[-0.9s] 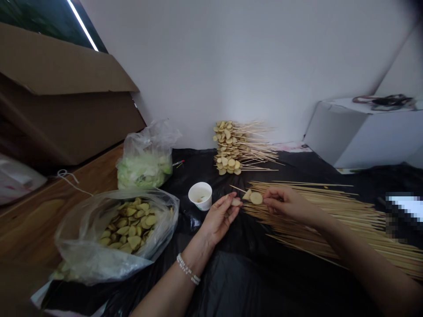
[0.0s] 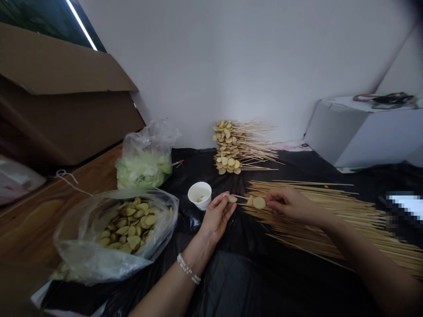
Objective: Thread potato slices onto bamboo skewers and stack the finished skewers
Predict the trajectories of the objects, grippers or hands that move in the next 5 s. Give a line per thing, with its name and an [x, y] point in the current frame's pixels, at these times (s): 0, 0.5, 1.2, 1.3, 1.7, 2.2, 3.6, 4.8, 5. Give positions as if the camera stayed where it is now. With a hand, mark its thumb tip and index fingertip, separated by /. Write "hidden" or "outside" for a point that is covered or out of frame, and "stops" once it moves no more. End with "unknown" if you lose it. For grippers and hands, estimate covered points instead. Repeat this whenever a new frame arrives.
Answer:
bamboo skewer with potato slices: [259, 203] [260, 205] [262, 206] [263, 206] [261, 208] [260, 208] [257, 211] [260, 207] [259, 207]
left hand: [227, 197]/[227, 194] [229, 199]/[228, 195] [232, 199]/[228, 198] [232, 199]/[229, 199] [233, 199]/[229, 200] [233, 201]/[230, 200] [239, 206]/[235, 206] [233, 203]/[234, 200] [233, 200]/[233, 201]

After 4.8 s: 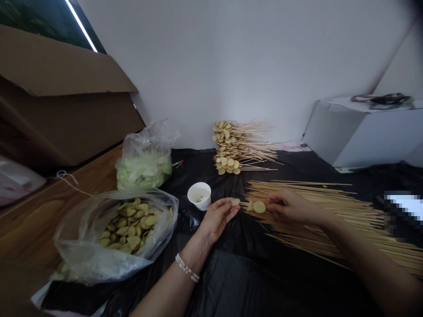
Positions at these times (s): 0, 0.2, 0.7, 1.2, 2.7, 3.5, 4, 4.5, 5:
bamboo skewer with potato slices: [259, 207] [258, 207] [257, 209] [258, 209] [252, 207] [248, 208] [244, 209] [247, 205] [254, 194]
small potato slice: [235, 202] [235, 202] [234, 203] [234, 203] [231, 200] [228, 199] [228, 200] [231, 198] [239, 186]
left hand: [232, 203]/[233, 200] [232, 200]/[233, 201] [235, 201]/[233, 203] [230, 200]/[233, 199] [231, 197]/[233, 200] [233, 199]/[234, 203] [235, 201]/[236, 205] [234, 198]/[233, 204] [226, 193]/[234, 199]
right hand: [266, 208]/[271, 214] [266, 209]/[271, 214] [267, 210]/[271, 217] [270, 209]/[273, 217] [261, 208]/[264, 215] [256, 212]/[259, 218] [254, 211]/[256, 218] [255, 208]/[258, 215] [259, 199]/[261, 203]

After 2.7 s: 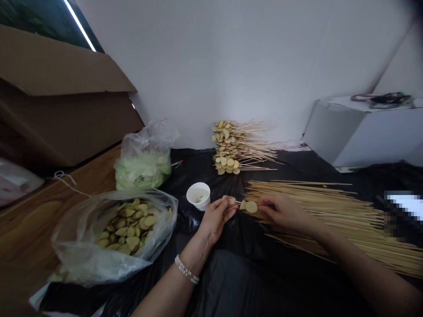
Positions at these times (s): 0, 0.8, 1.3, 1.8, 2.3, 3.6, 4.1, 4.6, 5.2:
bamboo skewer with potato slices: [251, 207] [248, 208] [244, 209] [247, 206] [253, 194] [234, 156] [234, 158] hidden hidden
small potato slice: [231, 200] [227, 200] [228, 201] [231, 198] [238, 186] hidden hidden hidden hidden
left hand: [231, 198]/[232, 200] [233, 199]/[233, 203] [235, 201]/[235, 205] [234, 199]/[233, 204] [225, 193]/[233, 199] [235, 199]/[240, 207] [235, 198]/[240, 205] [232, 197]/[237, 201] [224, 193]/[235, 195]
right hand: [261, 208]/[263, 215] [255, 212]/[258, 218] [253, 211]/[256, 219] [255, 208]/[257, 216] [259, 199]/[261, 203] [242, 158]/[239, 160] [247, 161]/[243, 163] [269, 201]/[271, 204] [274, 212]/[275, 215]

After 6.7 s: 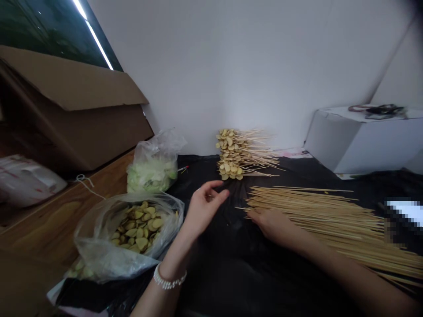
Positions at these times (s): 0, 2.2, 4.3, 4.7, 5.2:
handful of potato slices: hidden hidden hidden [183, 191] [204, 193]

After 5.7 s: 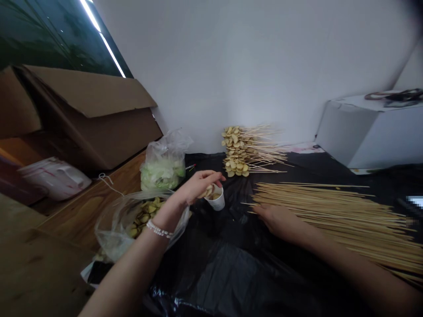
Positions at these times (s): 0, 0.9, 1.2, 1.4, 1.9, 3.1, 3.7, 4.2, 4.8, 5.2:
handful of potato slices: [209, 190] [238, 203] [244, 206] [243, 206] [245, 210] [240, 209] stops
bamboo skewer: hidden hidden [285, 201] [287, 206] [296, 201] [285, 210] [284, 209] [282, 209] [278, 212] [276, 210]
round potato slice: hidden hidden hidden hidden [252, 208] [246, 192] [245, 194] [246, 195] [248, 197] [245, 194]
left hand: [226, 178]/[227, 185] [235, 190]/[244, 190] [237, 190]/[250, 189] [236, 189]/[252, 188] [241, 189]/[255, 194] [245, 191]/[246, 191] [248, 192]/[247, 193] [249, 193]/[247, 194] [252, 195]/[252, 199] [246, 190]/[250, 195]
right hand: [264, 217]/[258, 217] [269, 204]/[267, 205] [259, 206]/[253, 199] [261, 210]/[249, 201] [263, 205]/[254, 197] [267, 200]/[257, 191] [266, 200]/[260, 198] [265, 202]/[258, 198] [267, 207]/[260, 204] [262, 201]/[258, 201]

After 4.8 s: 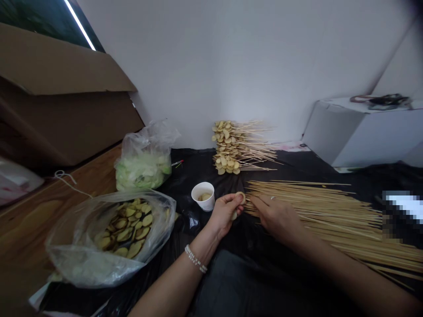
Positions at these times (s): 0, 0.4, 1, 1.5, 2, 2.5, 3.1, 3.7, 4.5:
left hand: [246, 196]/[244, 200] [239, 190]/[242, 196] [238, 190]/[240, 195] [240, 192]/[242, 197] [242, 193]/[244, 200] [244, 195]/[246, 202] [238, 191]/[241, 194] [240, 193]/[243, 196] [244, 195]/[246, 199]
right hand: [260, 207]/[252, 205] [255, 201]/[251, 201] [255, 203]/[256, 211] [259, 204]/[257, 208] [258, 204]/[257, 209] [257, 205]/[254, 210] [253, 202]/[255, 210] [257, 204]/[257, 211] [256, 204]/[256, 213]

